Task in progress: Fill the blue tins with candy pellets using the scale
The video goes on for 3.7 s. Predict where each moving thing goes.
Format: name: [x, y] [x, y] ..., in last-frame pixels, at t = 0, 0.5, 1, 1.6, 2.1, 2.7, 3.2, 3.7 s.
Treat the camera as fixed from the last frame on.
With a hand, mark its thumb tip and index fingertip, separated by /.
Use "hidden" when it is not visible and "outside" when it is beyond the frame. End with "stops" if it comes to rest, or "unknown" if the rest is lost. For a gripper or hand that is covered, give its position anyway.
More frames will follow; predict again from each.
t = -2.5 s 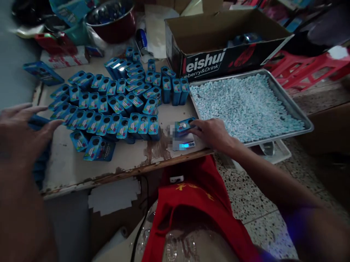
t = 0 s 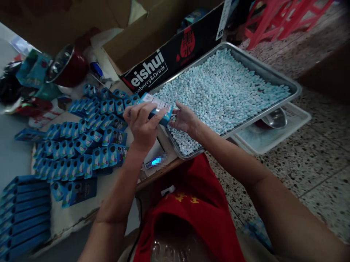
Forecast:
blue candy tin: [156, 108] [158, 109] [146, 145] [148, 148] [148, 148] [155, 144] [158, 140] [154, 143]
small handful of candy pellets: [174, 116] [173, 114] [176, 115] [182, 111] hidden hidden hidden hidden
left hand: [161, 111]/[164, 110] [158, 112]/[153, 105] [155, 150]/[141, 144] [127, 178]/[120, 175] [118, 188]/[111, 185] [122, 189]/[119, 185] [125, 182]/[123, 176] [150, 153]/[139, 136]
right hand: [175, 100]/[168, 106] [175, 102]/[170, 106] [170, 108]/[171, 108] [171, 103]/[178, 108] [159, 131]/[164, 125] [151, 149]/[148, 140] [176, 127]/[175, 123] [179, 116]/[179, 114]

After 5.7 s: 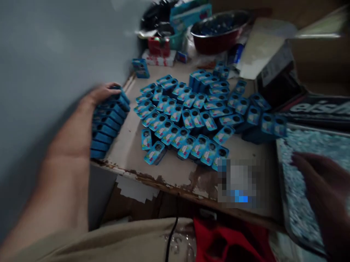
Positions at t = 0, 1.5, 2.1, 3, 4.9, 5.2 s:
blue candy tin: [118, 95] [166, 118] stops
handful of candy pellets: hidden hidden outside [342, 170] hidden [331, 162]

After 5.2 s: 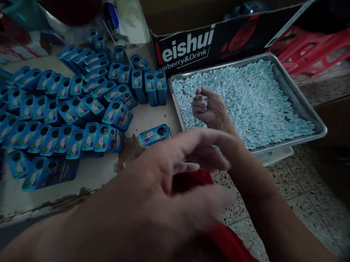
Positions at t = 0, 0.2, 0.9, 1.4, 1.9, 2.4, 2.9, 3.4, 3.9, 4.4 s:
blue candy tin: [155, 135] [155, 135] [155, 135] [160, 136] [159, 136] [159, 137] [159, 137] [159, 137] [157, 137] [195, 106]
handful of candy pellets: [203, 103] [205, 102] [197, 104] [184, 107] [170, 119] [167, 118] [208, 99] [199, 107] [201, 107] [212, 87]
right hand: [196, 89]/[202, 90] [198, 87]/[204, 90] [187, 80]/[193, 94] [177, 79]/[181, 95] [162, 79]/[168, 105] [158, 80]/[167, 104] [201, 95]/[204, 92] [192, 103]/[195, 99] [192, 95]/[196, 100] [208, 71]/[207, 69]

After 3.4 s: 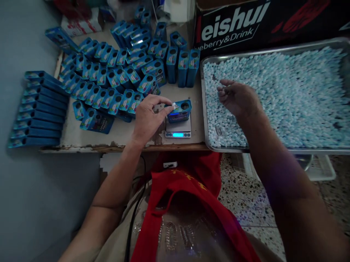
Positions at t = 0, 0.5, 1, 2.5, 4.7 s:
blue candy tin: [179, 111] [177, 110] [221, 86] [177, 116] [179, 116]
handful of candy pellets: [224, 91] [227, 90] [246, 65] hidden hidden
left hand: [170, 108]/[171, 106] [180, 111]/[176, 94] [222, 95]/[220, 80] [173, 123]/[168, 107] [158, 130]/[153, 117]
right hand: [218, 86]/[223, 82] [220, 77]/[223, 82] [246, 45]/[245, 44] [224, 110]/[230, 106] [234, 105]/[243, 105]

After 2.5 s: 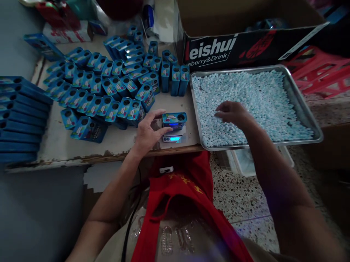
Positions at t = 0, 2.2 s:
left hand: [171, 128]/[166, 113] [157, 135]/[152, 123]
right hand: [212, 115]/[216, 112] [221, 110]/[227, 111]

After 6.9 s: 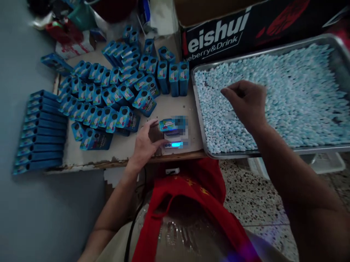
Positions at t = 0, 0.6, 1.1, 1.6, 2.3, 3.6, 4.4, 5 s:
blue candy tin: [173, 125] [204, 103] [246, 92] [238, 90] [180, 111] [178, 125] [177, 125] [179, 123]
left hand: [168, 140]/[158, 121] [193, 107]/[198, 102] [247, 77]/[243, 89] [222, 84]/[229, 86] [176, 121]/[167, 112] [138, 151]/[136, 147] [151, 148]/[150, 142] [148, 146]/[147, 141]
right hand: [220, 87]/[225, 96] [217, 87]/[204, 106] [227, 95]/[220, 96] [233, 92]/[226, 93] [224, 94]/[224, 95] [188, 110]/[192, 114] [184, 121]/[179, 120] [195, 99]/[201, 103]

